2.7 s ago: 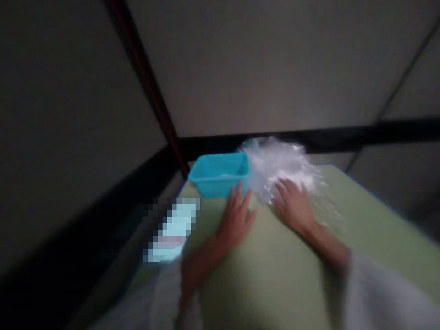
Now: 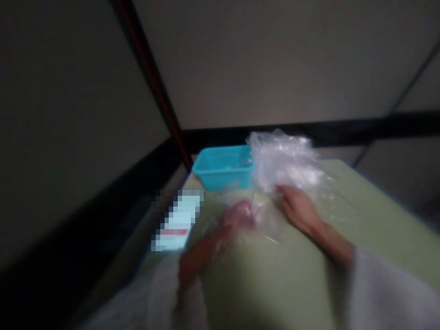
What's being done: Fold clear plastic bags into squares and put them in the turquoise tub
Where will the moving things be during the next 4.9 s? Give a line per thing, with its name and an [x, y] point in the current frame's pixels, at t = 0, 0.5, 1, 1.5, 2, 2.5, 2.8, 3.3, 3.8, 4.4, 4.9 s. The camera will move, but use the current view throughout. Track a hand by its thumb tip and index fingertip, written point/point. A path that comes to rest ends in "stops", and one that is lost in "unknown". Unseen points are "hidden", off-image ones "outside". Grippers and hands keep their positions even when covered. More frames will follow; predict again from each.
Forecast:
clear plastic bag: hidden hidden [276, 240] [275, 258] [286, 280] [286, 282] [286, 285] [284, 277] [282, 270] [272, 274] [273, 276]
right hand: [283, 199]/[274, 193] [261, 232]/[257, 207] [285, 212]/[288, 221] [287, 222]/[290, 207] [307, 258]/[287, 211] [287, 250]/[278, 201] [291, 248]/[284, 196] [287, 233]/[283, 195] [296, 221]/[293, 198] [279, 285]/[262, 237] [281, 232]/[265, 217]

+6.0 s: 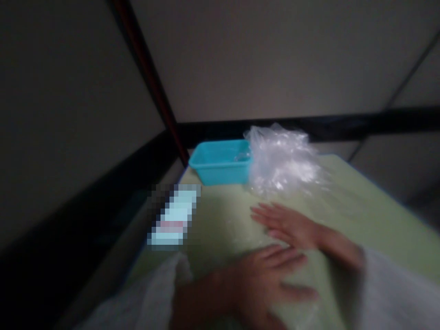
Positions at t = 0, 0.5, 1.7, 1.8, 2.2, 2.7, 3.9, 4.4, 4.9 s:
clear plastic bag: [267, 261] [267, 263] [272, 256] [272, 257] [272, 254] [273, 247] [267, 252] [270, 256] [268, 257]
left hand: outside/[315, 295] outside/[315, 298] [251, 228]/[258, 211] [250, 227]/[259, 211] [250, 225]/[260, 210] [249, 228]/[259, 209] outside/[313, 288] [258, 238]/[263, 211] [236, 212]/[234, 212]
right hand: [269, 236]/[252, 218] [268, 223]/[256, 205] [265, 252]/[247, 221] [264, 303]/[235, 250] [266, 329]/[231, 286] unknown

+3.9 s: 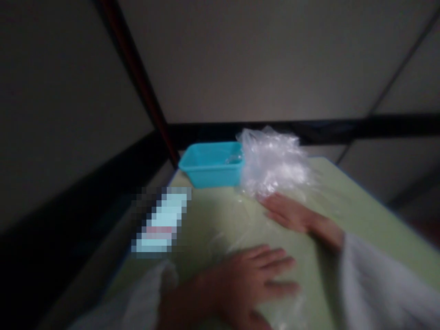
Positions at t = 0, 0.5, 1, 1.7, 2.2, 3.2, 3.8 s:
left hand: outside/[302, 292] [249, 242]/[254, 214] [227, 216]/[225, 216] [224, 214]/[222, 220] [243, 223]/[245, 221] [235, 217]/[236, 215] [229, 222]/[225, 228]
right hand: [267, 216]/[258, 204] [267, 215]/[259, 203] [263, 243]/[247, 217] [260, 247]/[252, 219] [274, 224]/[263, 223] [268, 240]/[261, 215] [269, 238]/[260, 216]

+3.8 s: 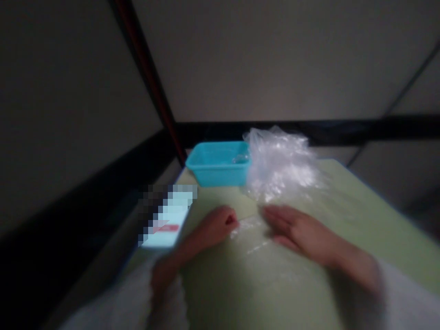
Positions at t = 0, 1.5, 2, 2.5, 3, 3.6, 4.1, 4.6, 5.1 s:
clear plastic bag: [267, 252] [275, 250] [274, 244] [274, 241] [272, 238] stops
left hand: [234, 222]/[230, 227] [252, 237]/[249, 204] [268, 270]/[281, 261] [270, 267]/[275, 264] [284, 313]/[296, 265] [283, 310]/[295, 263] [279, 316]/[295, 271] [267, 256]/[265, 217] [261, 253]/[255, 217]
right hand: [275, 240]/[266, 217] [299, 263]/[296, 262] unknown

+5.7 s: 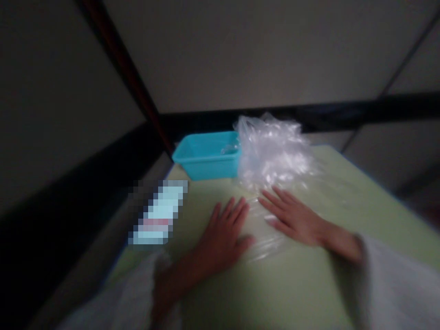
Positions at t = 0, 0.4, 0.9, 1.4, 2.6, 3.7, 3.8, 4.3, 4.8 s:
clear plastic bag: [261, 229] [261, 230] [260, 231] [256, 244] [263, 258] [267, 263] [267, 262] [264, 259] [262, 266]
left hand: [251, 240]/[250, 208] [252, 239]/[249, 208] [252, 245]/[262, 229] [272, 281]/[279, 267] [236, 216]/[240, 199] [247, 224]/[255, 213] [246, 221]/[253, 215] [242, 216]/[249, 205] [249, 208]/[257, 220]
right hand: [270, 225]/[259, 201] [270, 226]/[260, 200] [277, 213]/[267, 201] [271, 222]/[257, 210] [283, 206]/[269, 199] [271, 197]/[264, 189] [272, 195]/[265, 188] [277, 197]/[267, 194] [269, 219]/[267, 230]

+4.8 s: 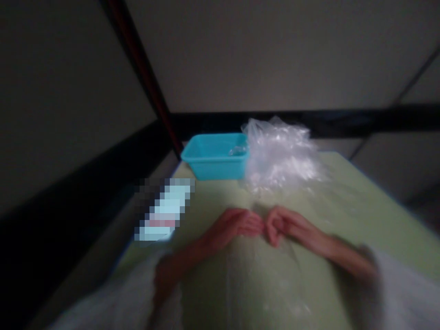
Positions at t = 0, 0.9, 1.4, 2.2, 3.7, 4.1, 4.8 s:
clear plastic bag: [267, 270] [259, 273] [266, 277] [263, 282] [262, 225] stops
left hand: [255, 211]/[262, 223] [261, 226]/[277, 239] [257, 219]/[274, 234] [232, 229]/[248, 235] [241, 227]/[255, 231] [239, 221]/[251, 224] [232, 210]/[231, 195]
right hand: [276, 223]/[273, 234] outside [288, 261]/[294, 279] unknown

